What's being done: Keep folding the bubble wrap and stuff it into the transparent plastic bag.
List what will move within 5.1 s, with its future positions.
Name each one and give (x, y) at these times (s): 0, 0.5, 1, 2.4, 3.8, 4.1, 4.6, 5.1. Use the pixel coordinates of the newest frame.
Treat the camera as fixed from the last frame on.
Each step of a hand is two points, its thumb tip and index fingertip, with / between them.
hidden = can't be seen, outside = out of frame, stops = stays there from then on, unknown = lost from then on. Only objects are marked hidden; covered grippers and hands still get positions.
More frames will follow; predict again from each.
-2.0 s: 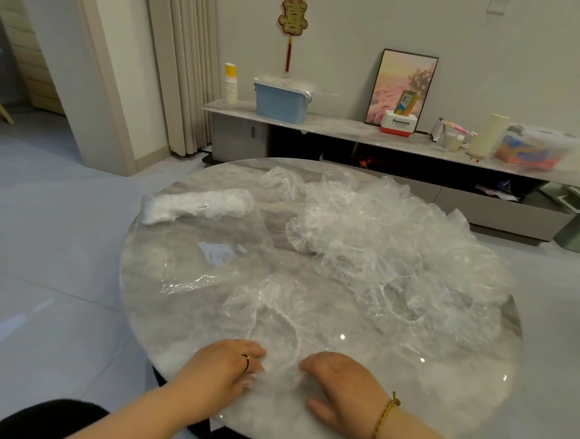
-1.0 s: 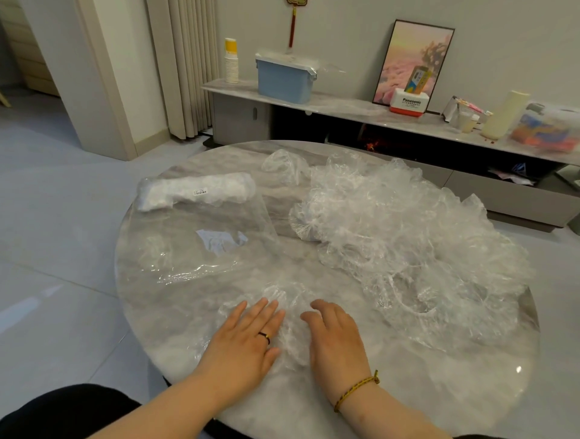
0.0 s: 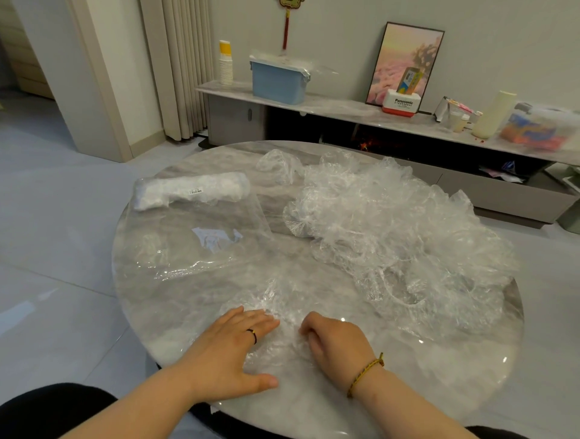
clear elastic plastic cover: (276, 321) (277, 309) (281, 323) (275, 323) (289, 308) (305, 248) (288, 340) (287, 308)
left hand: (282, 360)/(277, 328) (255, 313)/(276, 310) (262, 284)/(268, 271) (278, 312)/(265, 278) (290, 282)/(290, 292) (289, 238)/(292, 237) (258, 346)/(283, 319) (294, 329)/(264, 337)
right hand: (305, 327)/(293, 318) (303, 320)/(292, 313) (306, 311)/(306, 317) (277, 313)/(280, 285) (296, 295)/(302, 291) (295, 239)/(302, 234) (298, 363)/(286, 339) (302, 301)/(312, 320)

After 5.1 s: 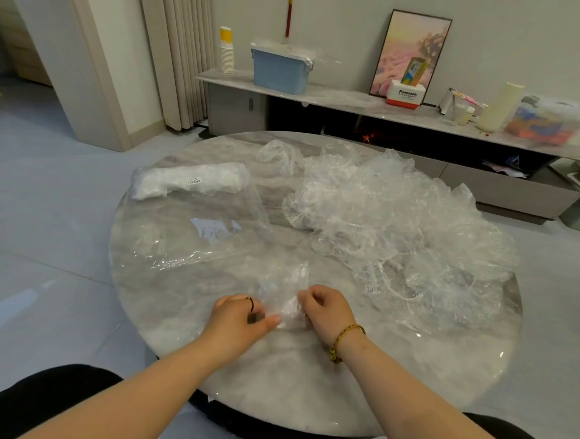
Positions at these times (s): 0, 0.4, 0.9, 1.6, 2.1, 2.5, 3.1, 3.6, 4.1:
clear elastic plastic cover: (284, 299) (286, 289) (288, 291) (292, 291) (287, 285) (282, 272) (268, 287) (279, 273) (225, 241)
left hand: (291, 320)/(260, 328) (278, 292)/(282, 282) (288, 303)/(298, 263) (297, 298)/(295, 263) (287, 287)/(265, 257) (265, 272)/(260, 263) (211, 246)/(219, 247) (176, 266)/(174, 249) (179, 264)/(156, 216)
right hand: (299, 292)/(308, 311) (300, 278)/(301, 281) (295, 272)/(299, 246) (299, 279)/(314, 253) (299, 278)/(299, 278) (298, 273)/(302, 255) (275, 278)/(295, 283) (285, 270)/(285, 272) (232, 240)/(231, 241)

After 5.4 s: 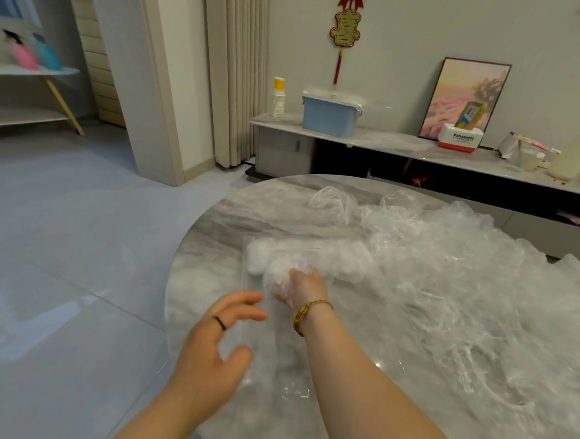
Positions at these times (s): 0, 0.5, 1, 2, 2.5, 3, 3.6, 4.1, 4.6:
clear elastic plastic cover: (285, 273) (267, 253) (245, 246) (222, 251) (219, 256) (233, 243) stops
transparent plastic bag with label: (313, 317) (298, 298) (285, 290) (289, 300) (288, 298) (288, 291) (282, 284) (294, 293) (274, 267)
clear elastic plastic cover: hidden hidden hidden hidden hidden hidden hidden (522, 397) (531, 384)
left hand: (249, 341)/(277, 306) (235, 308)/(233, 296) (236, 308)/(244, 319) (219, 232)/(222, 235) (219, 248)/(213, 227) (211, 236)/(202, 220) (241, 300)/(250, 266) (314, 419)/(294, 423) (294, 327)/(287, 290)
right hand: (291, 274)/(290, 262) (268, 264)/(271, 255) (252, 251)/(257, 246) (230, 259)/(227, 254) (225, 252)/(232, 250) (241, 271)/(241, 251) (255, 309)/(250, 284) (371, 366)/(346, 329) (466, 370)/(453, 368)

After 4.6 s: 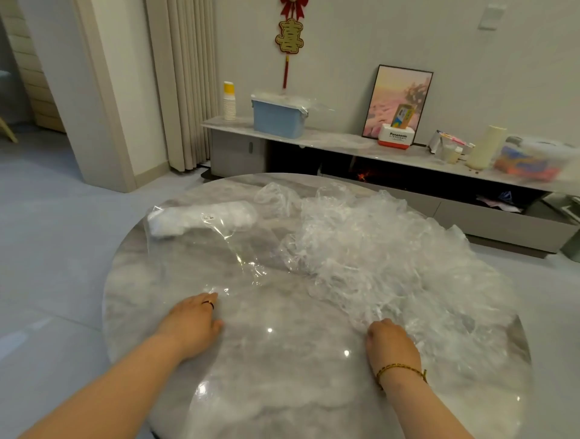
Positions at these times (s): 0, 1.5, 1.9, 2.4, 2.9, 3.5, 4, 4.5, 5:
clear elastic plastic cover: (412, 326) (279, 383) (276, 372) (286, 373) (280, 362) (284, 357) (283, 354) (274, 361) (275, 371)
left hand: (227, 306)/(222, 275) (221, 339)/(228, 336) (288, 299)/(283, 313) (286, 331)/(288, 324) (264, 291)/(266, 293) (277, 356)/(287, 325) (259, 415)/(264, 400) (240, 338)/(243, 309) (279, 381)/(275, 387)
right hand: (373, 326)/(366, 326) (318, 353)/(325, 361) (330, 347)/(331, 345) (332, 317)/(329, 314) (330, 329)/(329, 338) (312, 339)/(310, 332) (300, 383)/(294, 388) (302, 353)/(305, 356) (322, 364)/(315, 338)

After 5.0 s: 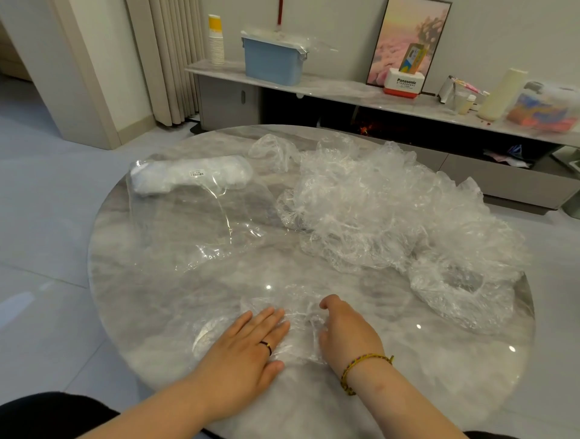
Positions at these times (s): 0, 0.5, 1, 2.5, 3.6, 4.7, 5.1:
clear elastic plastic cover: (276, 330) (273, 329) (272, 322) (274, 324) (277, 321) (300, 322) (294, 316)
left hand: (281, 340)/(276, 343) (283, 344)/(270, 327) (278, 352)/(259, 332) (288, 310)/(277, 321) (293, 334)/(288, 280) (293, 312)/(292, 275) (288, 318)/(281, 306)
right hand: (325, 322)/(317, 296) (287, 336)/(297, 326) (301, 382)/(294, 366) (316, 300)/(314, 300) (305, 324)/(301, 277) (338, 314)/(342, 311) (336, 279)/(335, 280)

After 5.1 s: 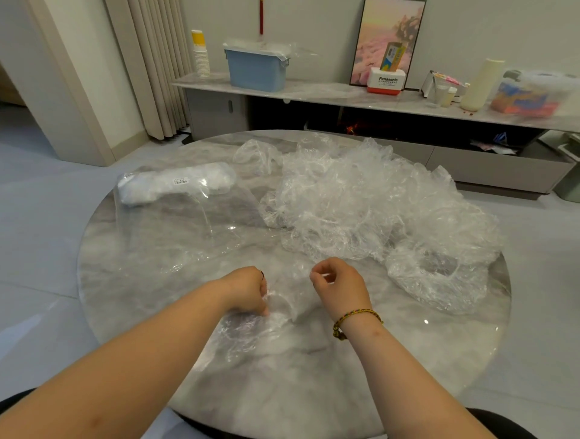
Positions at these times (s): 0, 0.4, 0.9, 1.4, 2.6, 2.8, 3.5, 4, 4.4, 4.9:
clear elastic plastic cover: (272, 308) (261, 293) (240, 278) (225, 323) (235, 299) (235, 300) (222, 297) (235, 299) (235, 289) (216, 278)
left hand: (269, 311)/(260, 299) (263, 282)/(247, 279) (242, 292)/(226, 278) (214, 358)/(227, 345) (227, 309)/(235, 286) (224, 293)/(219, 262) (218, 301)/(221, 263) (229, 298)/(208, 276) (223, 296)/(209, 292) (192, 276)/(180, 265)
right hand: (310, 270)/(308, 270) (274, 298)/(284, 283) (253, 286)/(248, 274) (243, 349)/(252, 352) (242, 292)/(259, 272) (248, 297)/(260, 257) (225, 305)/(234, 264) (247, 288)/(268, 260) (235, 284)/(264, 258) (218, 272)/(217, 271)

